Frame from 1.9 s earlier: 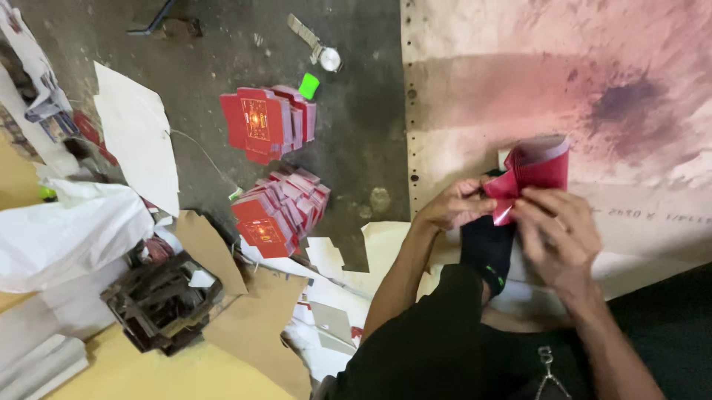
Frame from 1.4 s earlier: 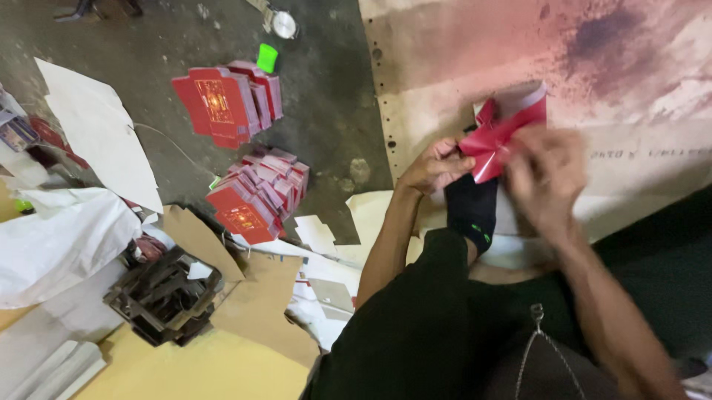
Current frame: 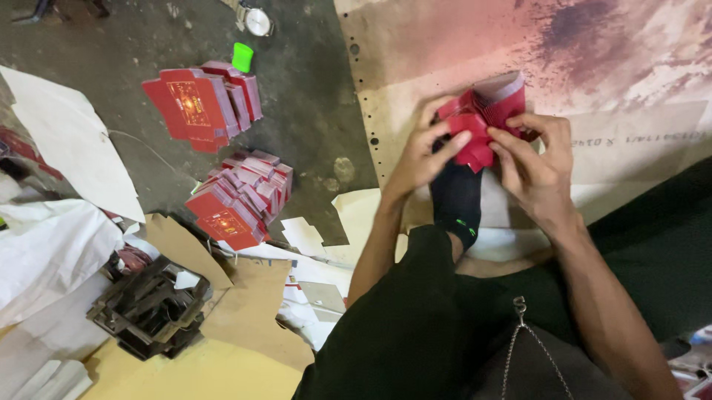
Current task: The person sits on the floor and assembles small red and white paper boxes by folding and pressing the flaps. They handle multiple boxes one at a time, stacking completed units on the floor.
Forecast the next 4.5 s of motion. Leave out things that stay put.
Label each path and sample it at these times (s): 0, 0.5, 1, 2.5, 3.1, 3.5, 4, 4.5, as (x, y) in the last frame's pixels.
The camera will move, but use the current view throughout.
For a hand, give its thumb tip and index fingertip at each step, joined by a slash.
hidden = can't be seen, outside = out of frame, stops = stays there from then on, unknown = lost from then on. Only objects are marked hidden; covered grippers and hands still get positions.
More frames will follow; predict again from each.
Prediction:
stack of red and white paper box blanks: (483, 119) (494, 116) (504, 111) (503, 120) (524, 96) (504, 130) (545, 95) (497, 108)
left hand: (470, 137)/(476, 119) (472, 131)/(447, 110) (498, 128)/(476, 84) (528, 118)/(529, 57) (500, 139)/(498, 82) (504, 145)/(517, 83) (493, 103)/(492, 71) (503, 105)/(510, 72)
right hand: (504, 150)/(498, 131) (512, 141)/(523, 110) (505, 156)/(539, 114) (530, 141)/(531, 127) (507, 46)/outside (498, 133)/(549, 55) (548, 108)/(582, 68) (504, 112)/(558, 54)

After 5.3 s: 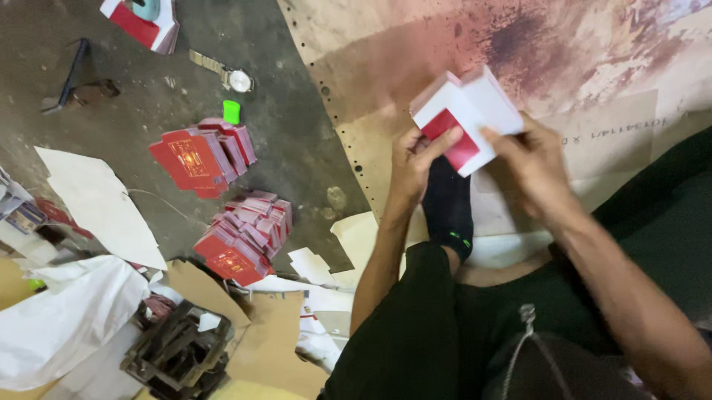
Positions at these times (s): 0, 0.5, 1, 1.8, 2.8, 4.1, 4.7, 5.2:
stack of red and white paper box blanks: (465, 120) (471, 110) (491, 93) (510, 84) (593, 26) (556, 34) (578, 44) (587, 29)
left hand: (469, 122)/(469, 104) (483, 117)/(478, 111) (486, 120)/(475, 116) (484, 113)/(478, 112) (574, 51)/(566, 13) (518, 111)/(558, 82) (516, 98)/(541, 69) (563, 81)/(568, 50)
right hand: (480, 133)/(481, 122) (522, 109)/(527, 100) (509, 109)/(513, 106) (515, 96)/(536, 99) (572, 52)/(594, 44) (571, 81)/(638, 11) outside outside

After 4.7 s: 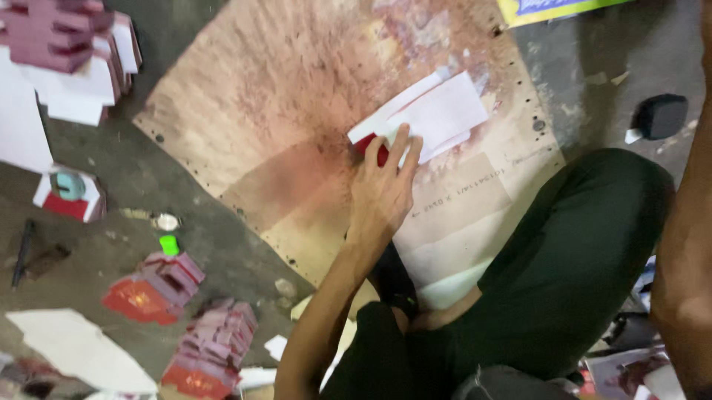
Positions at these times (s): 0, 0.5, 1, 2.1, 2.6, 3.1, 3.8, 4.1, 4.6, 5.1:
stack of red and white paper box blanks: (421, 120) (412, 117) (407, 120) (412, 116) (400, 112) (390, 113) (420, 126) (419, 122) (410, 116) (411, 116)
black pressing weight with wooden knob: (661, 117) (548, 55) (415, 133) hidden (450, 125) (398, 119) (487, 90) (489, 94) (456, 80) (458, 88)
left hand: (396, 169)/(403, 145) (416, 154)/(406, 135) (413, 154)/(376, 105) (395, 166)/(419, 130) (420, 145)/(373, 97) (409, 160)/(351, 114) (400, 149)/(427, 112) (388, 173)/(426, 132) (390, 159)/(421, 115) (390, 155)/(412, 111)
right hand: (598, 97)/(651, 43) (512, 118)/(537, 75) (424, 148)/(430, 116) unknown

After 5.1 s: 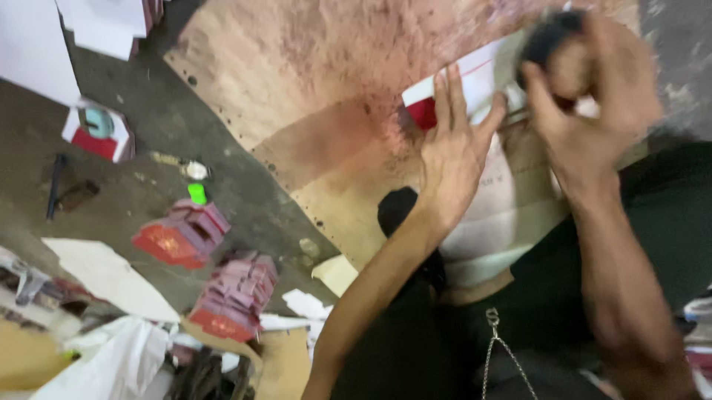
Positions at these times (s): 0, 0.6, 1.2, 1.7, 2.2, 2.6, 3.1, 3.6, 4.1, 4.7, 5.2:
stack of red and white paper box blanks: (481, 82) (475, 80) (501, 93) (500, 84) (512, 99) (539, 72) (525, 91) (544, 100) (452, 210) (427, 194) (415, 179)
smaller stack of red and white paper box blanks: hidden hidden hidden hidden (366, 104) (314, 114) stops
black pressing weight with wooden knob: (560, 59) (517, 113) hidden hidden hidden hidden hidden hidden hidden hidden hidden
left hand: (443, 125)/(484, 77) (471, 125)/(434, 63) (471, 123)/(461, 114) (455, 121)/(465, 83) (365, 95)/(358, 80) (486, 86)/(501, 30) (480, 77)/(496, 41) (475, 99)/(484, 71) (403, 229)/(410, 199) (410, 207)/(406, 181) (386, 212)/(376, 177)
right hand: (531, 69)/(566, 21) (497, 126)/(531, 87) (505, 140)/(503, 92) (519, 167)/(556, 90) (506, 142)/(560, 44) (511, 158)/(536, 78) (503, 167)/(565, 108) (521, 174)/(596, 108) (481, 220)/(479, 208) (416, 206)/(419, 197) (449, 183)/(450, 170)

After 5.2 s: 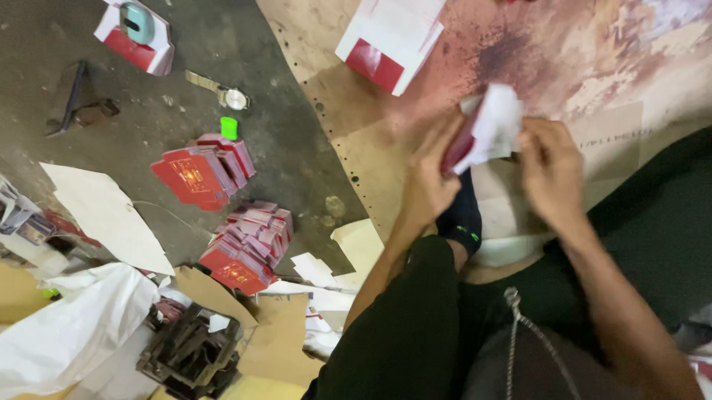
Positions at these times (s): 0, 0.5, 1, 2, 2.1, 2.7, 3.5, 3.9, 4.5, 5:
stack of red and white paper box blanks: (482, 130) (480, 131) (484, 137) (459, 116) (475, 130) (455, 118) (477, 128) (451, 110) (468, 126) (464, 125)
left hand: (442, 164)/(442, 121) (457, 130)/(444, 109) (450, 136)/(435, 122) (445, 140)/(438, 130) (451, 146)/(441, 132) (444, 141)/(432, 136) (448, 146)/(437, 131) (445, 142)/(438, 134) (442, 128)/(428, 121) (445, 131)/(432, 123)
right hand: (520, 137)/(520, 126) (526, 127)/(524, 104) (531, 135)/(523, 119) (510, 146)/(508, 132) (517, 144)/(511, 140) (504, 151)/(503, 137) (513, 156)/(516, 137) (500, 149)/(500, 136) (509, 120)/(505, 109) (505, 125)/(505, 110)

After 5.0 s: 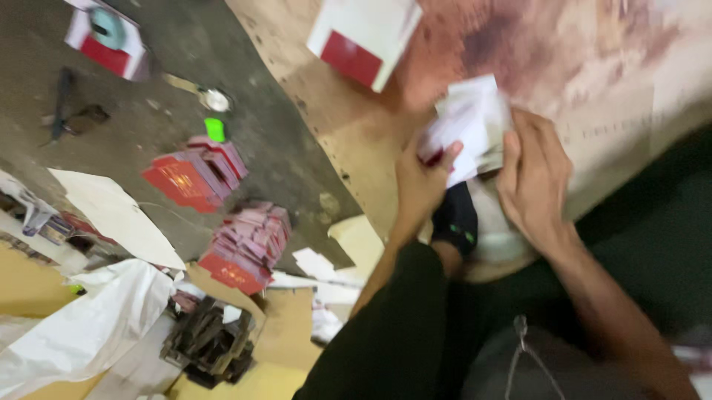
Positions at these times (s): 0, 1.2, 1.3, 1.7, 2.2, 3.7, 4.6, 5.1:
stack of red and white paper box blanks: (465, 130) (472, 139) (466, 145) (467, 134) (464, 129) (444, 104) (466, 131) (463, 117)
left hand: (445, 136)/(433, 126) (446, 152)/(427, 135) (449, 147)/(430, 127) (451, 151)/(430, 134) (445, 143)/(428, 129) (415, 141)/(399, 136) (454, 143)/(430, 125) (444, 134)/(413, 116)
right hand: (508, 132)/(508, 115) (508, 165)/(501, 150) (506, 151)/(504, 133) (503, 161)/(498, 144) (503, 156)/(503, 150) (530, 269)/(511, 242) (510, 149)/(511, 127) (501, 141)/(503, 126)

